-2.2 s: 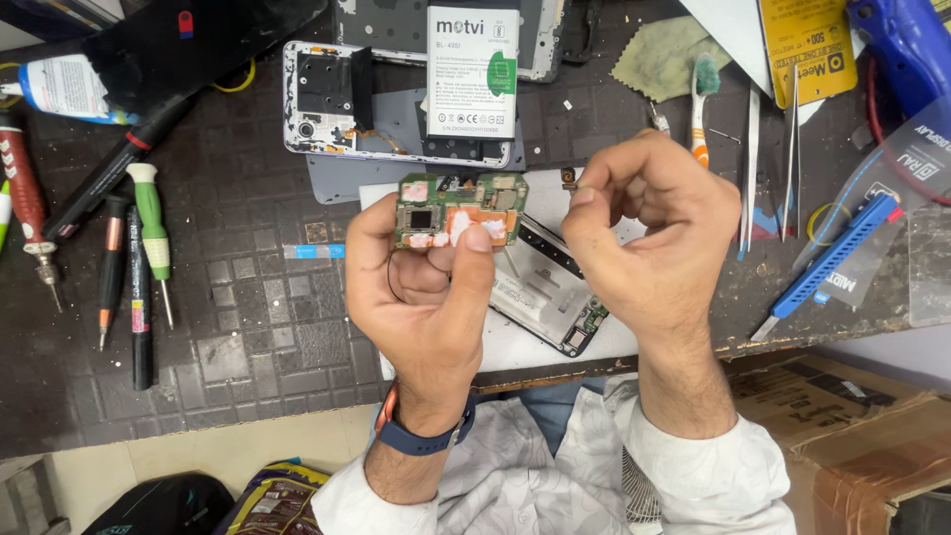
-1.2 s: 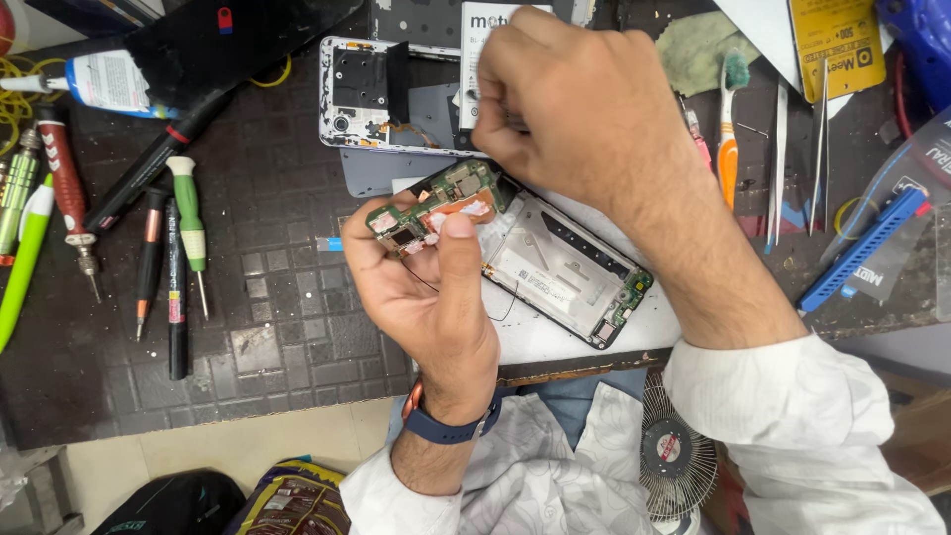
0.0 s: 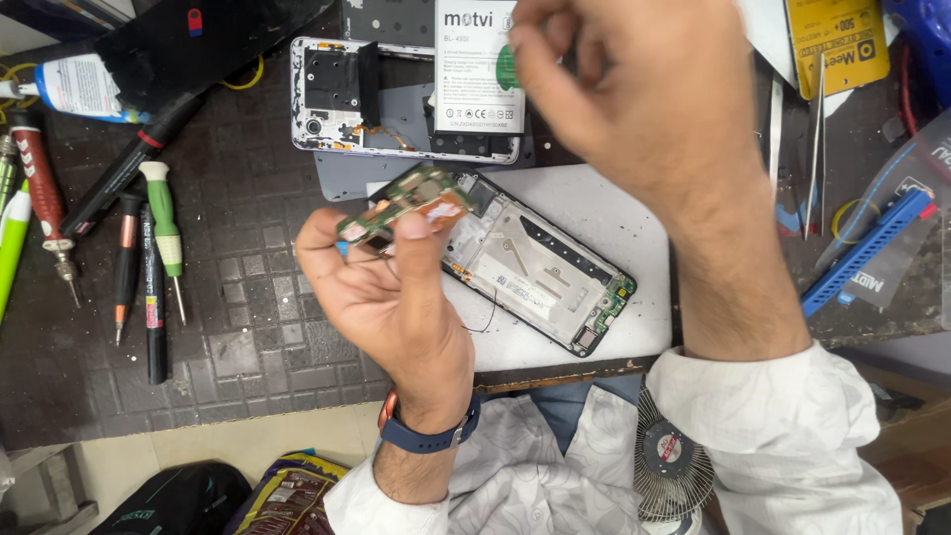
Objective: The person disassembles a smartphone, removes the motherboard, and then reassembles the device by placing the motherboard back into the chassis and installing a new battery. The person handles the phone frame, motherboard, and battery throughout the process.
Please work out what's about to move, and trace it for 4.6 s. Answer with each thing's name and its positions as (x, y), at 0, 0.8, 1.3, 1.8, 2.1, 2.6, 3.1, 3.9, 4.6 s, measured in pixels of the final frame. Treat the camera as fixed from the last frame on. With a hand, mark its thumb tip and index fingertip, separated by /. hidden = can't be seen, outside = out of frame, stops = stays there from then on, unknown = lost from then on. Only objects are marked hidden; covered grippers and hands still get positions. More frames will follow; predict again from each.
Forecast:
green motherboard with copper foil: (404, 210) (489, 206) (491, 211) (510, 210) (518, 218) (430, 210) (404, 218) (509, 233) (520, 251)
thin black antenna cable: (486, 324) hidden hidden hidden hidden (486, 323) hidden hidden (606, 236)
left hand: (415, 218)/(359, 215) (500, 218)/(435, 182) (502, 224)/(446, 207) (513, 227)/(458, 228) (512, 234)/(460, 236) (445, 223)/(376, 227) (404, 233)/(350, 234) (523, 257)/(471, 221) (509, 245)/(486, 222)
right hand: (544, 41)/(548, 38) (526, 197)/(547, 176) (529, 194)/(550, 178) (536, 201)/(562, 187) (543, 204)/(566, 195) (561, 191)/(574, 186) (577, 184)/(585, 168) (558, 242)/(579, 236) (626, 241)/(638, 224)

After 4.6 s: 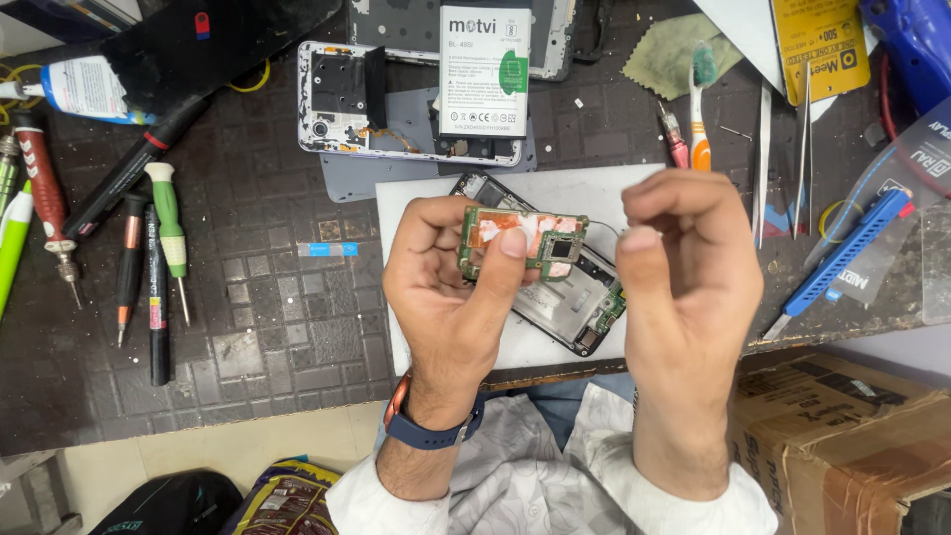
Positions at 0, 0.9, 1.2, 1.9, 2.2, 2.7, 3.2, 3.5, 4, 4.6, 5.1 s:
green motherboard with copper foil: (522, 242) (536, 238) (542, 239) (594, 251) (594, 252) (587, 223) (600, 214) (593, 208) (576, 201) (575, 203) (583, 214)
thin black antenna cable: (605, 226) (612, 172) (632, 161) (612, 188) (612, 182) (635, 173) (643, 161) (640, 159) (635, 163) (633, 163) (638, 182)
small camera module with flex connector: hidden hidden hidden hidden (557, 293) (577, 277) (597, 262) hidden hidden hidden (624, 225)
left hand: (511, 236)/(487, 214) (505, 235)/(497, 212) (485, 234)/(499, 212) (538, 262)/(532, 237) (515, 252)/(543, 245) (564, 240)/(542, 254) (573, 245)/(559, 245) (576, 249)/(558, 253) (565, 238)/(548, 255) (561, 236)/(544, 253) (570, 238)/(545, 259)
right hand: (626, 229)/(637, 212) (560, 277)/(586, 218) (557, 274)/(589, 229) (650, 244)/(641, 230) (649, 236)/(635, 207) (619, 215)/(671, 204) (593, 261)/(622, 248) (581, 262)/(608, 245) (566, 260)/(586, 247) (570, 249)/(596, 243) (622, 222)/(642, 230)

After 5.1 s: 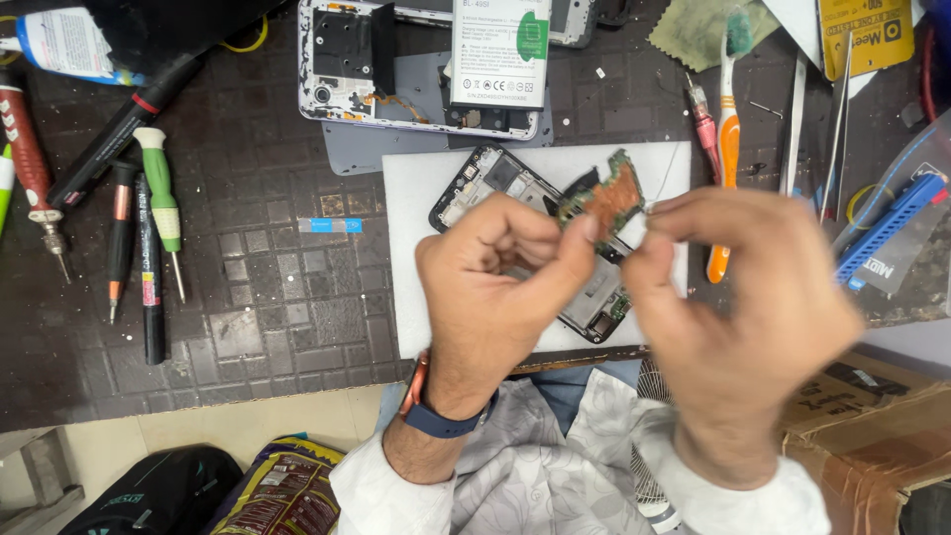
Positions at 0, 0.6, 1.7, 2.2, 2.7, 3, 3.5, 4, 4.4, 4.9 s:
green motherboard with copper foil: (605, 199) hidden (628, 236) (621, 238) (604, 223) (606, 222) (605, 224) (606, 227) (614, 236) (616, 239)
thin black antenna cable: (667, 166) hidden hidden hidden (677, 243) (678, 246) (678, 249) stops
small camera module with flex connector: (648, 213) hidden (460, 118) stops
left hand: (589, 225)/(562, 246) (598, 239)/(566, 253) (574, 238)/(564, 233) (599, 255)/(571, 236) (587, 249)/(548, 229) (588, 245)/(550, 226) (587, 247)/(548, 227) (590, 248)/(555, 229) (617, 276)/(564, 227) (618, 273)/(573, 210)
right hand: (648, 210)/(671, 219) (434, 77)/(434, 60) (627, 280)/(708, 176) (627, 257)/(694, 183) (642, 234)/(686, 227) (652, 232)/(684, 232) (656, 234)/(685, 238) stops

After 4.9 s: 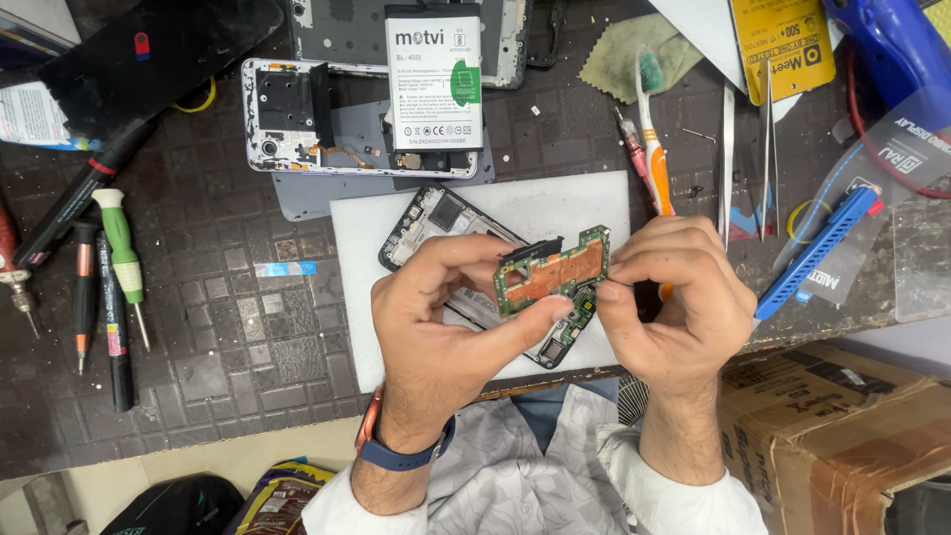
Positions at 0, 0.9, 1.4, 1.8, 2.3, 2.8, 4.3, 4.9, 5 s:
green motherboard with copper foil: (553, 270) (554, 273) (550, 275) (544, 276) (543, 271) (538, 271) (523, 271) (506, 267) (500, 264)
thin black antenna cable: (617, 281) (617, 284) (609, 276) (595, 275) (589, 282) (582, 290) (578, 292) hidden hidden
left hand: (558, 302)/(510, 245) (555, 292)/(503, 265) (555, 301)/(508, 284) (550, 298)/(524, 261) (548, 287)/(510, 271) (546, 283)/(502, 274) (539, 281)/(496, 287) (522, 283)/(470, 285) (514, 283)/(461, 281)
right hand: (602, 266)/(626, 266) (596, 266)/(622, 271) (587, 258)/(610, 256) (585, 260)/(608, 259) (577, 265)/(603, 267) (575, 265)/(593, 270) (577, 267)/(602, 272) (684, 216)/(700, 217) (704, 195)/(713, 180)

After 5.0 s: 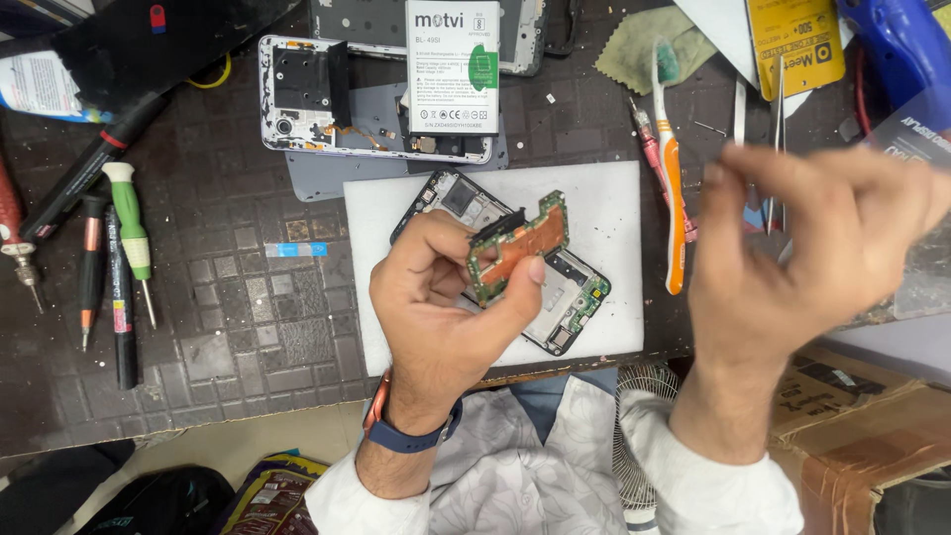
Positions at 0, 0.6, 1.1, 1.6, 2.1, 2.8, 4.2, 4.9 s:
green motherboard with copper foil: (519, 247) (526, 241) (552, 265) (520, 257) (457, 252) (560, 235) (607, 226) (612, 263)
black phone chassis with silver interior: (501, 262) (501, 262) (501, 262) (501, 262) (501, 262) (501, 262) (525, 263) (531, 274)
left hand: (532, 266)/(479, 263) (535, 266)/(486, 255) (551, 286)/(506, 280) (524, 279)/(477, 272) (474, 274)/(420, 265) (482, 294)/(441, 223) (473, 265)/(376, 179) (532, 247)/(511, 186)
right hand: (723, 184)/(735, 167) (656, 230)/(692, 185) (637, 284)/(644, 255) (719, 147)/(724, 139) (490, 62)/(492, 38) (598, 241)/(601, 213) (637, 237)/(644, 220) (648, 274)/(655, 246)

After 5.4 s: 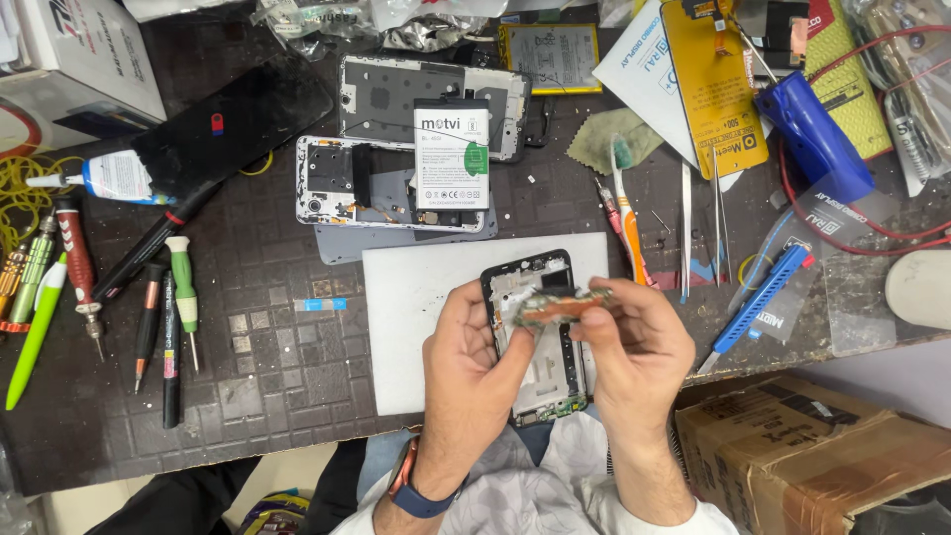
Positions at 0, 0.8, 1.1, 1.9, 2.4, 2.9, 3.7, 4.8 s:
green motherboard with copper foil: (565, 306) (548, 291) (547, 291) (541, 293) (543, 295) (542, 298) (548, 324) (556, 343)
black phone chassis with silver interior: (535, 339) (540, 345) (540, 344) (542, 346) (543, 345) (544, 345) (548, 362) (551, 378)
left hand: (526, 328)/(510, 277) (529, 325)/(517, 282) (524, 323)/(515, 284) (515, 317)/(517, 279) (499, 313)/(519, 286) (504, 317)/(519, 286) (532, 341)/(533, 313) (551, 359)/(555, 322)
right hand: (591, 311)/(599, 287) (579, 297)/(604, 282) (577, 296)/(603, 282) (579, 292)/(593, 280) (581, 292)/(588, 267) (580, 293)/(591, 266) (586, 317)/(600, 283) (591, 352)/(552, 303)

